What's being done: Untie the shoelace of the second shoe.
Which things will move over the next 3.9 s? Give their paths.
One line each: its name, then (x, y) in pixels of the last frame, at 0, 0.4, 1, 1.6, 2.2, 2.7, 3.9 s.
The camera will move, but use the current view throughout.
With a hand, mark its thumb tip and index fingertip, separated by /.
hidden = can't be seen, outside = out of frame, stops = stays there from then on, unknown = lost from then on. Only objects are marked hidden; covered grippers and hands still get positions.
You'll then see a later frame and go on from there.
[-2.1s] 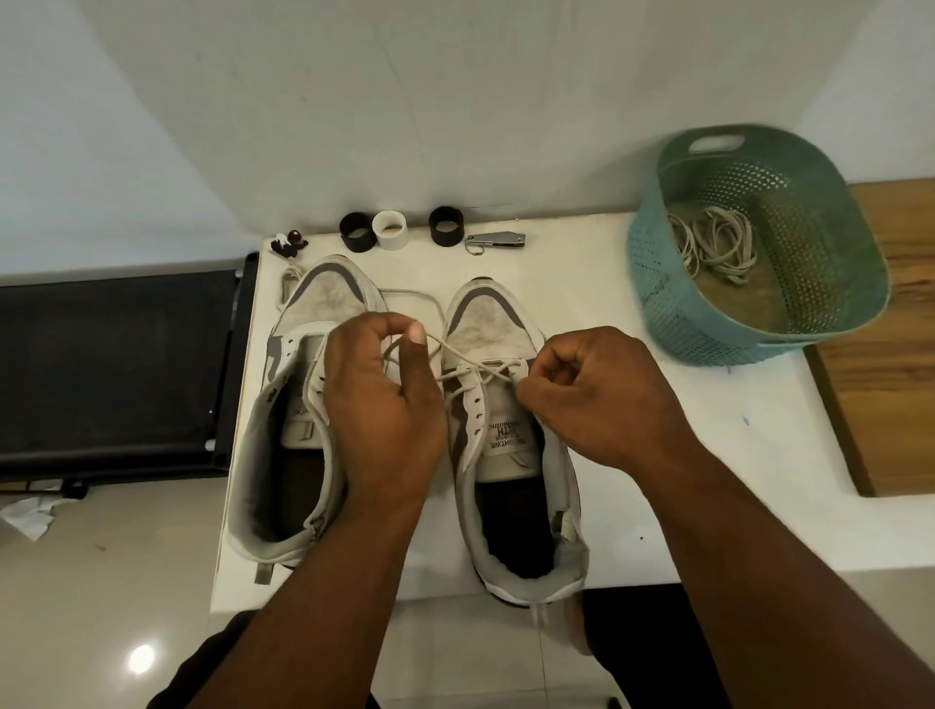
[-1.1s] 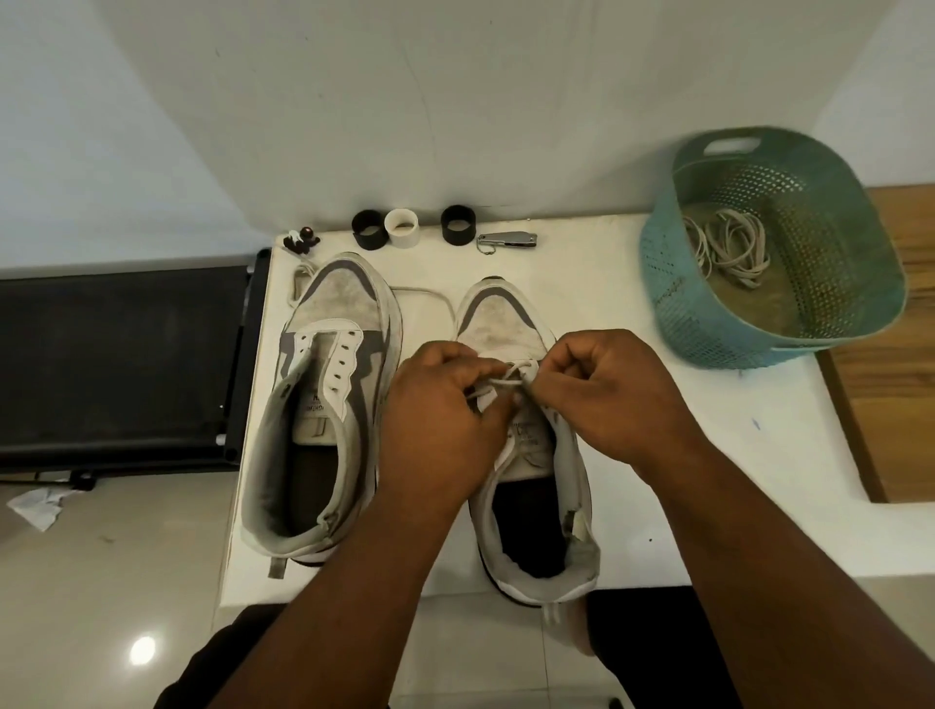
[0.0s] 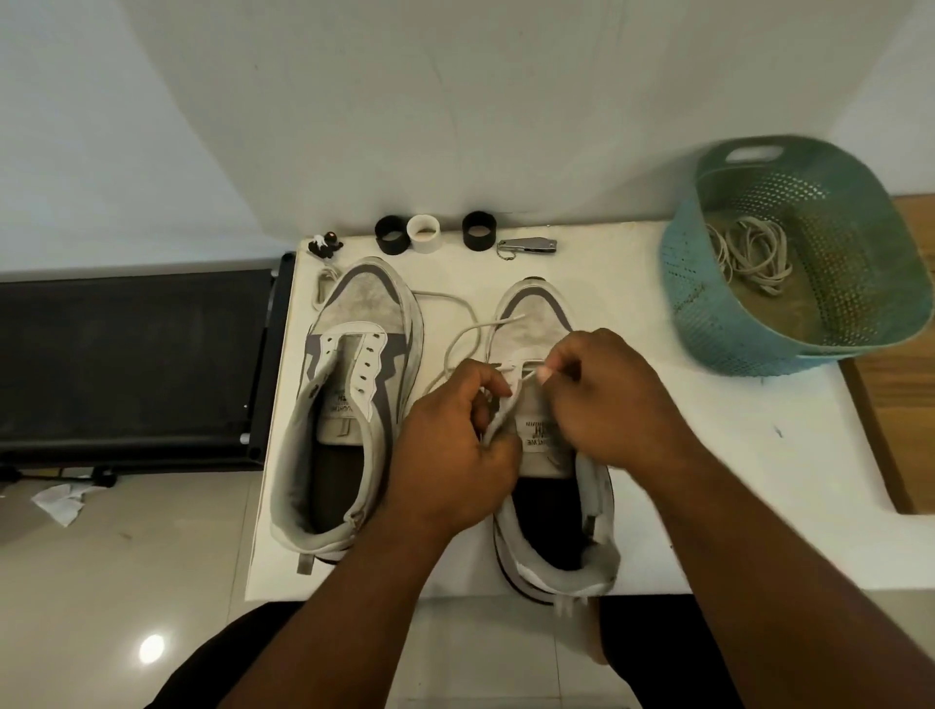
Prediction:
off-white shoelace: (504, 368) (504, 375) (505, 374) (506, 370) (538, 371) (578, 356) (571, 350)
left hand: (503, 429)/(508, 393) (494, 414)/(496, 337) (499, 417)/(486, 327) (496, 420)/(501, 341) (498, 417)/(491, 329) (493, 416)/(490, 332) (475, 411)/(498, 352)
right hand: (550, 374)/(545, 380) (524, 381)/(524, 363) (515, 395)/(519, 375) (522, 386)/(518, 384) (568, 350)/(561, 352) (609, 322)/(612, 321) (571, 347)/(566, 344)

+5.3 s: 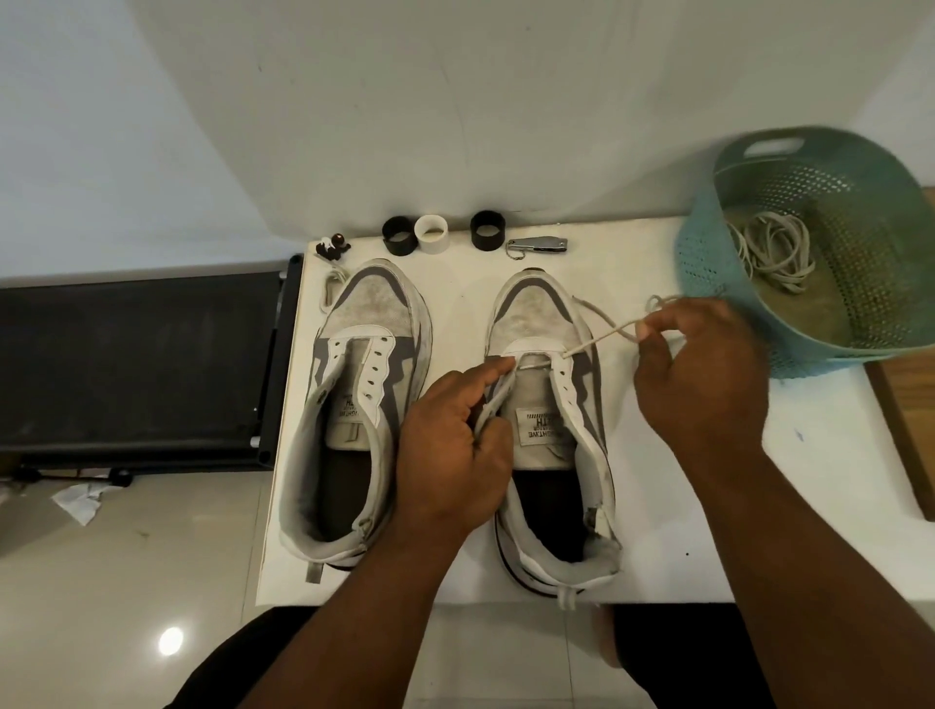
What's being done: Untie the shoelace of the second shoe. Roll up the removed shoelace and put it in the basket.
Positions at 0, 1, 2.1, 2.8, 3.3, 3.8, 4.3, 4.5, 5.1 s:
off-white shoelace: (614, 330) (669, 324) (592, 295) hidden hidden hidden hidden hidden hidden
white and grey sneaker: (546, 436) (545, 434) (567, 535) stops
left hand: (491, 413)/(509, 352) (499, 410)/(510, 351) (587, 323)/(632, 337) unknown
right hand: (646, 330)/(649, 324) (583, 346)/(566, 338) (599, 315)/(601, 255) unknown

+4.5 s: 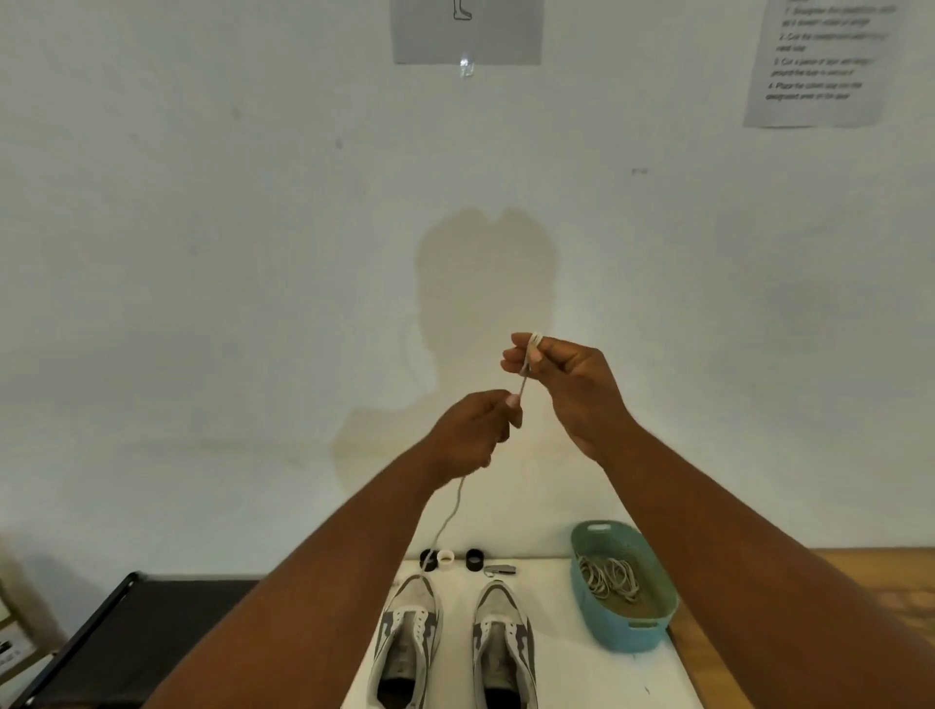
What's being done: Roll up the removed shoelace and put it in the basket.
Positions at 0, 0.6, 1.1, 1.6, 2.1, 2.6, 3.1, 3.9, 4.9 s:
off-white shoelace: (524, 374) (523, 377) (516, 422) (529, 431) (540, 382) (528, 438) (513, 461) (496, 506) (434, 524)
left hand: (517, 393)/(516, 429) (514, 394)/(526, 416) (515, 370)/(504, 403) (533, 386)/(516, 412) (532, 419)/(533, 441) (523, 407)/(522, 417) (497, 450)/(509, 430) (472, 496)/(486, 492) (427, 515)/(430, 520)
right hand: (531, 352)/(514, 342) (531, 361)/(507, 356) (518, 408)/(495, 418) (530, 405)/(508, 423) (548, 364)/(528, 365) (523, 425)/(507, 436) (517, 446)/(503, 456) (487, 476)/(482, 492) (438, 520)/(441, 524)

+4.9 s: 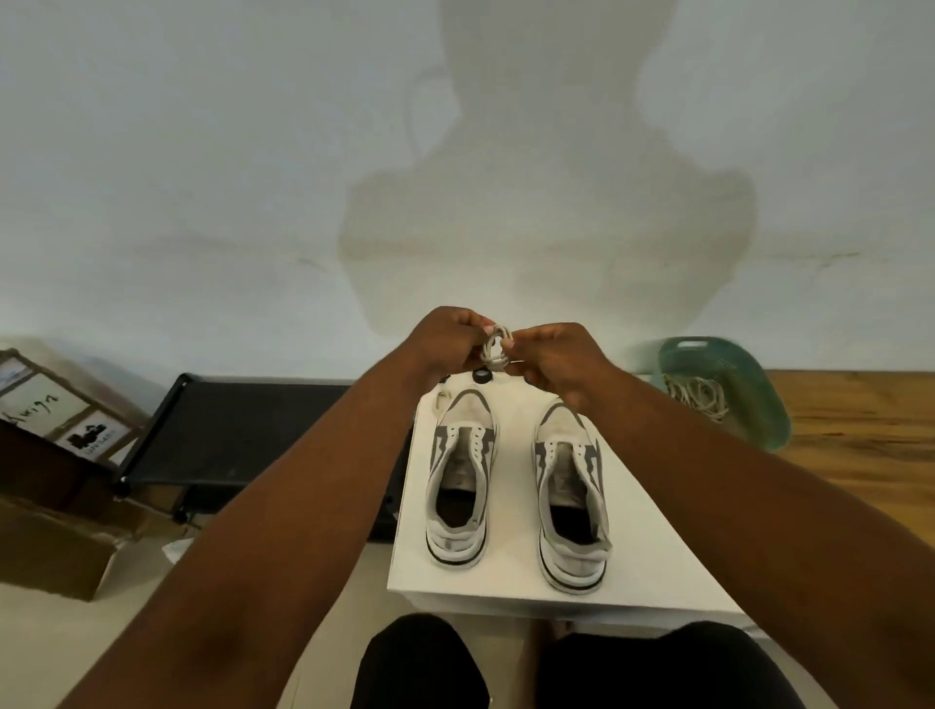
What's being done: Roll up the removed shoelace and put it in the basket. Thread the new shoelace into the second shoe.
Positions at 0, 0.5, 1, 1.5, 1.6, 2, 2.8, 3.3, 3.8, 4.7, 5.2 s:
off-white shoelace: (497, 348) (505, 381) (509, 398) stops
off-white shoelace: (679, 393) (679, 393) (679, 393) (679, 393) (679, 393) (679, 393) (665, 392) (702, 367) (687, 312) (568, 429) (545, 428)
left hand: (486, 335)/(491, 341) (495, 375)/(496, 383) (494, 384)/(490, 376) (521, 372)/(507, 369) (536, 366)/(536, 366) (700, 345)/(698, 346) (674, 357)/(678, 362) (643, 338)/(646, 348) (631, 281)/(624, 314) (552, 408)/(563, 404) (515, 410)/(517, 389)
right hand: (502, 344)/(506, 347) (515, 380)/(513, 375) (513, 399)/(524, 388) (530, 377)/(540, 378) (545, 372)/(551, 377) (718, 336)/(711, 341) (674, 387)/(684, 388) (698, 353)/(710, 372) (699, 308)/(708, 306) (583, 432)/(586, 418) (634, 412)/(627, 405)

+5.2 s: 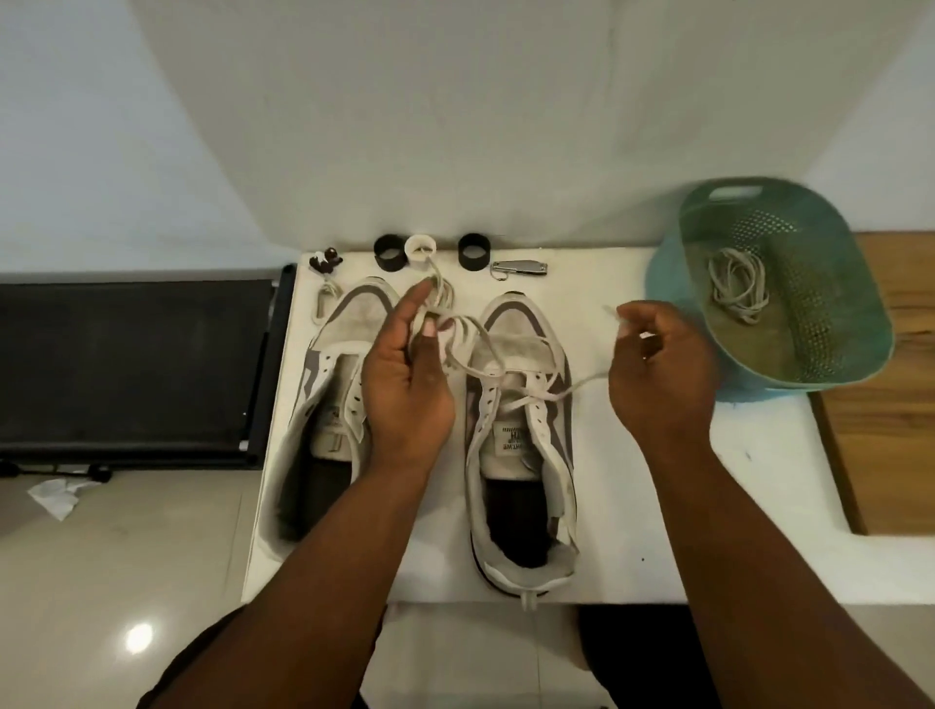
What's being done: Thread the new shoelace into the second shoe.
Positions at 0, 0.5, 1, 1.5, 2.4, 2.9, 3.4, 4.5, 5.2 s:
off-white shoelace: (479, 354) (583, 361) (506, 341) (561, 334) (555, 352) (527, 339) (535, 345) (505, 350) (495, 340)
left hand: (425, 325)/(429, 287) (452, 332)/(461, 302) (498, 346)/(506, 297) (453, 320)/(454, 305) (516, 343)/(522, 328) (424, 299)/(427, 301) (499, 333)/(512, 337) (522, 386)/(496, 366) (495, 378)/(489, 372)
right hand: (631, 320)/(620, 307) (682, 262)/(670, 259) (504, 362)/(492, 348) (633, 264)/(612, 302) (515, 345)/(512, 354) (571, 324)/(569, 305) (566, 316)/(552, 310) (520, 358)/(510, 353) (509, 394)/(500, 398)

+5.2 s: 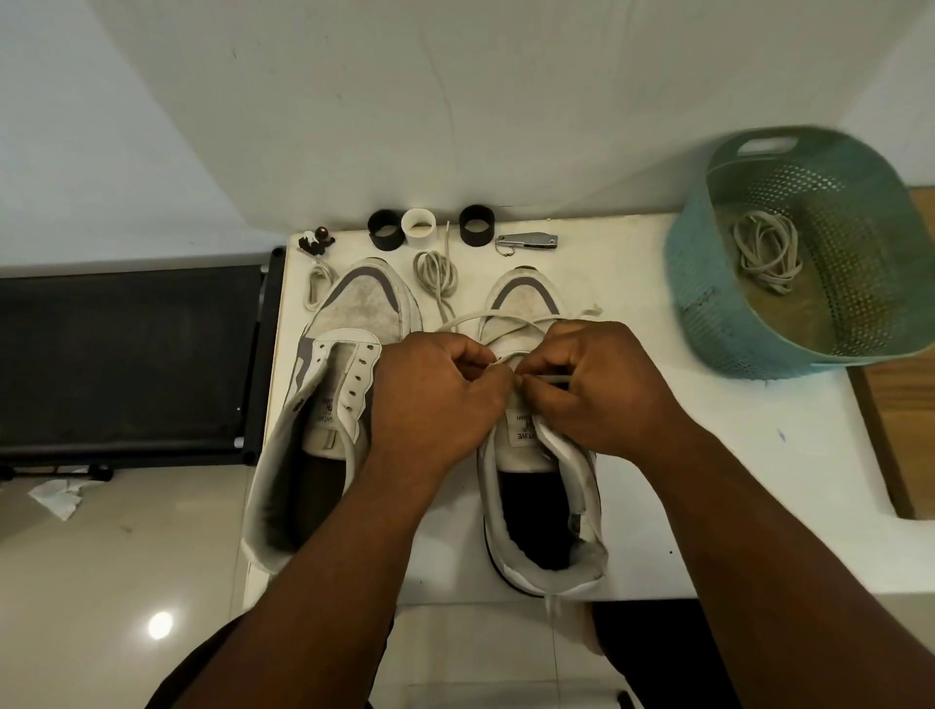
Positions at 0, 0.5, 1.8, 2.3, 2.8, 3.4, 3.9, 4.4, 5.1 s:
off-white shoelace: (505, 320) (504, 318) (507, 315) (511, 313) (489, 330) (497, 327) (496, 336) (480, 333) (484, 339)
left hand: (507, 363)/(499, 356) (508, 364)/(500, 355) (482, 365)/(494, 350) (503, 336)/(509, 345) (379, 266)/(404, 273) (487, 365)/(487, 350) (486, 290)/(468, 312) (384, 258)/(399, 270) (466, 312)/(440, 355)
right hand: (523, 379)/(512, 384) (517, 369)/(508, 365) (525, 365)/(520, 367) (514, 353)/(514, 355) (601, 313)/(589, 298) (538, 361)/(529, 327) (532, 363)/(526, 329) (537, 363)/(528, 331) (536, 363)/(528, 302)

